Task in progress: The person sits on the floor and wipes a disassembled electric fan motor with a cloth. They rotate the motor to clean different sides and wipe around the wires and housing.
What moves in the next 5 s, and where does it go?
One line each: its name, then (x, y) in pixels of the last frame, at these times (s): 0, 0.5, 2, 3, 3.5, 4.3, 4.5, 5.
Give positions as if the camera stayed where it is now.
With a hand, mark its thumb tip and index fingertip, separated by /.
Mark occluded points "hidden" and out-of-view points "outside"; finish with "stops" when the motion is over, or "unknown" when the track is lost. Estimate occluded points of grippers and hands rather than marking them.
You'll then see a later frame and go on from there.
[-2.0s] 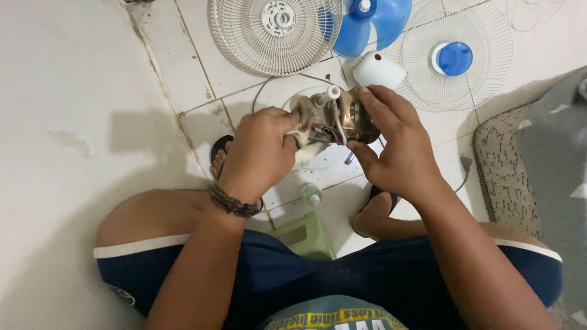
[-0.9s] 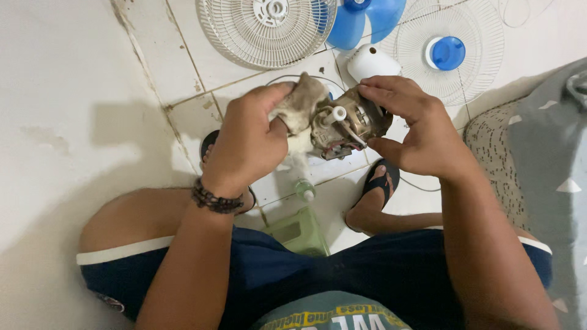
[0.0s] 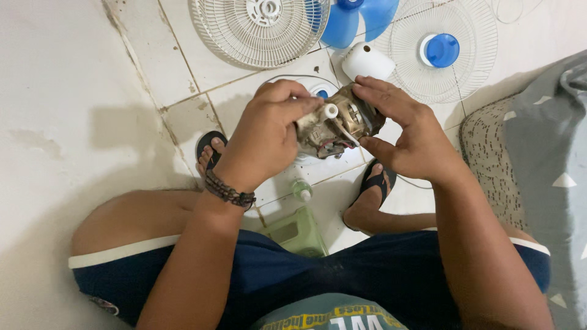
brass-colored fan motor: (343, 121) (344, 120) (344, 106) (344, 106) (344, 106) (346, 109) (343, 108) (348, 111)
dirty beige cloth: (307, 122) (303, 127) (293, 136) (325, 194) (368, 170) (340, 126) (342, 120) (350, 124)
left hand: (290, 121)/(324, 102) (288, 124)/(314, 108) (247, 126)/(250, 99) (269, 177)/(284, 169) (301, 171)/(299, 159) (321, 141)/(317, 90) stops
right hand: (363, 143)/(354, 87) (365, 143)/(356, 87) (347, 167)/(337, 159) (366, 209)/(344, 209) (386, 159)/(379, 149) (363, 115)/(343, 103) (361, 112)/(343, 111) (372, 116)/(355, 116)

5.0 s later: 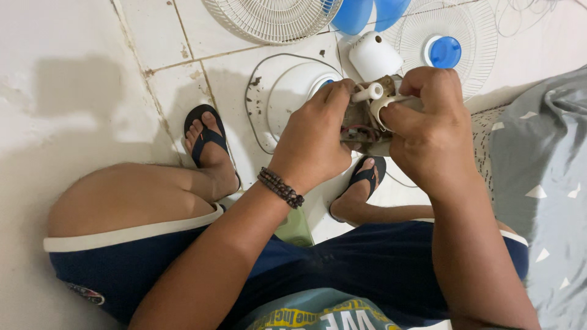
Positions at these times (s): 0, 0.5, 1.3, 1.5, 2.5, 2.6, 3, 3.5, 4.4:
dirty beige cloth: (378, 124) (411, 140) (434, 121) (402, 109) (428, 104) (431, 106) (456, 114) (406, 174) (403, 173)
left hand: (345, 136)/(351, 83) (351, 142)/(350, 83) (356, 148)/(351, 86) (353, 149)/(352, 89) (353, 148)/(348, 87) (354, 149)/(349, 88) (352, 150)/(347, 85) (340, 205)/(329, 172) (408, 212)/(409, 161)
right hand: (401, 119)/(386, 117) (411, 115)/(409, 109) (440, 82)/(441, 75) (401, 101)/(399, 93) (443, 62)/(447, 43) (450, 61)/(451, 42) (476, 80)/(478, 68) (424, 154)/(427, 153) (408, 190)/(406, 178)

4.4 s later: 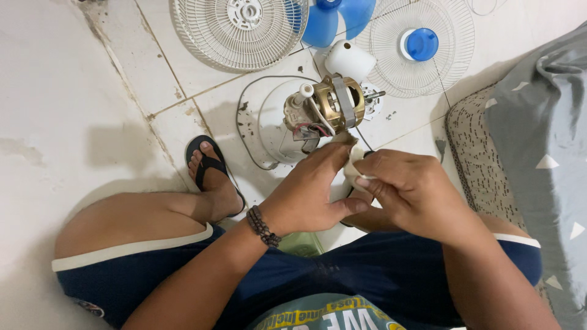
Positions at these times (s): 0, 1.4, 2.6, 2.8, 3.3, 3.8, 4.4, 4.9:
dirty beige cloth: (355, 167) (253, 111) (305, 122) (306, 121) (308, 120) (273, 123) (270, 117) (285, 135)
left hand: (367, 203)/(360, 154) (240, 108)/(233, 96) (299, 143)/(317, 130) (305, 141)/(317, 125) (294, 135)/(308, 123) (253, 127)/(270, 104) (259, 118)/(267, 106) (290, 122)/(285, 122)
right hand: (362, 182)/(357, 171) (356, 124)/(365, 79) (350, 132)/(345, 82) stops

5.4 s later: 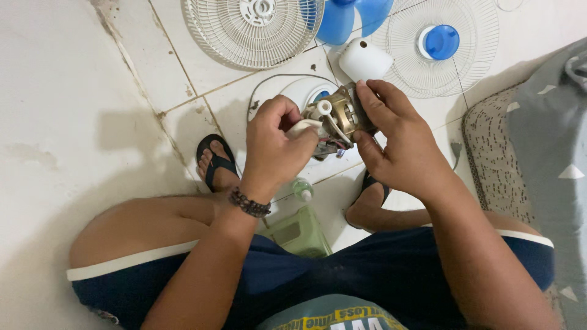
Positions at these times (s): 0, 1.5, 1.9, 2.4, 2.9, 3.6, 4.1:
dirty beige cloth: (303, 128) (289, 131) (301, 134) (300, 117) (283, 129) (307, 126) (307, 131)
left hand: (309, 126)/(297, 122) (284, 113)/(282, 120) (308, 134)/(300, 129) (302, 118)/(308, 115) (276, 88)/(277, 86) (307, 131)/(309, 115) (298, 142)/(309, 130)

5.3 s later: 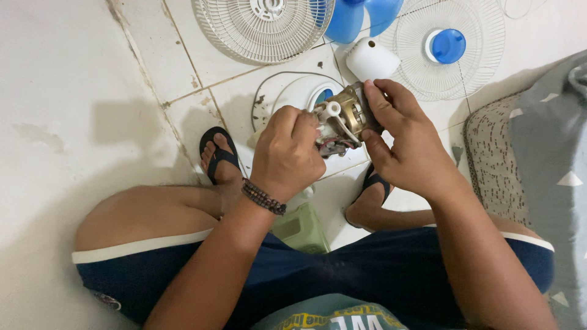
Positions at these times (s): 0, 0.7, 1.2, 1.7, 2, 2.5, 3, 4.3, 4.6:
brass-colored fan motor: (347, 117) (346, 118) (346, 116) (343, 114) (344, 116) (346, 117) (343, 119) (358, 115) (362, 112)
dirty beige cloth: (315, 121) (309, 130) (316, 122) (312, 114) (295, 128) (318, 121) (289, 126) (322, 155) (331, 155)
left hand: (306, 136)/(313, 126) (312, 129)/(313, 120) (302, 141)/(320, 132) (308, 137)/(318, 121) (281, 135)/(289, 125) (308, 137)/(321, 127) (270, 119)/(284, 106) (325, 148)/(329, 146) (332, 148)/(335, 144)
right hand: (368, 135)/(366, 84) (366, 136)/(364, 83) (366, 136)/(364, 86) (361, 135)/(363, 85) (364, 136)/(364, 84) (366, 135)/(365, 85) (368, 138)/(364, 88) (382, 113)/(369, 93) (381, 107)/(372, 90)

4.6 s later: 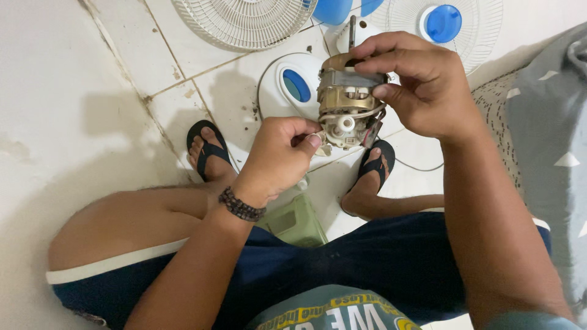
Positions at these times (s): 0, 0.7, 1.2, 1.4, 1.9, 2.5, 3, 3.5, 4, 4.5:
brass-colored fan motor: (350, 98) (347, 97) (344, 91) stops
dirty beige cloth: (321, 145) (303, 141) (319, 162) (299, 156) (324, 156) (372, 139) (354, 140) (350, 147) (368, 162) (367, 155)
left hand: (321, 137)/(324, 133) (301, 127)/(305, 120) (327, 172)/(323, 157) (288, 143)/(285, 140) (300, 159)/(307, 132) (347, 156)/(320, 54) (350, 126)/(335, 59) (351, 131)/(334, 60) (347, 136)/(338, 61) (350, 139)/(337, 61)
right hand: (371, 91)/(360, 73) (377, 90)/(376, 66) (310, 201)/(323, 158) (295, 171)/(303, 159) (324, 171)/(333, 168) (387, 135)/(394, 125) (366, 137)/(358, 121) (361, 140)/(349, 127) (389, 138)/(384, 130) (382, 134)/(380, 132)

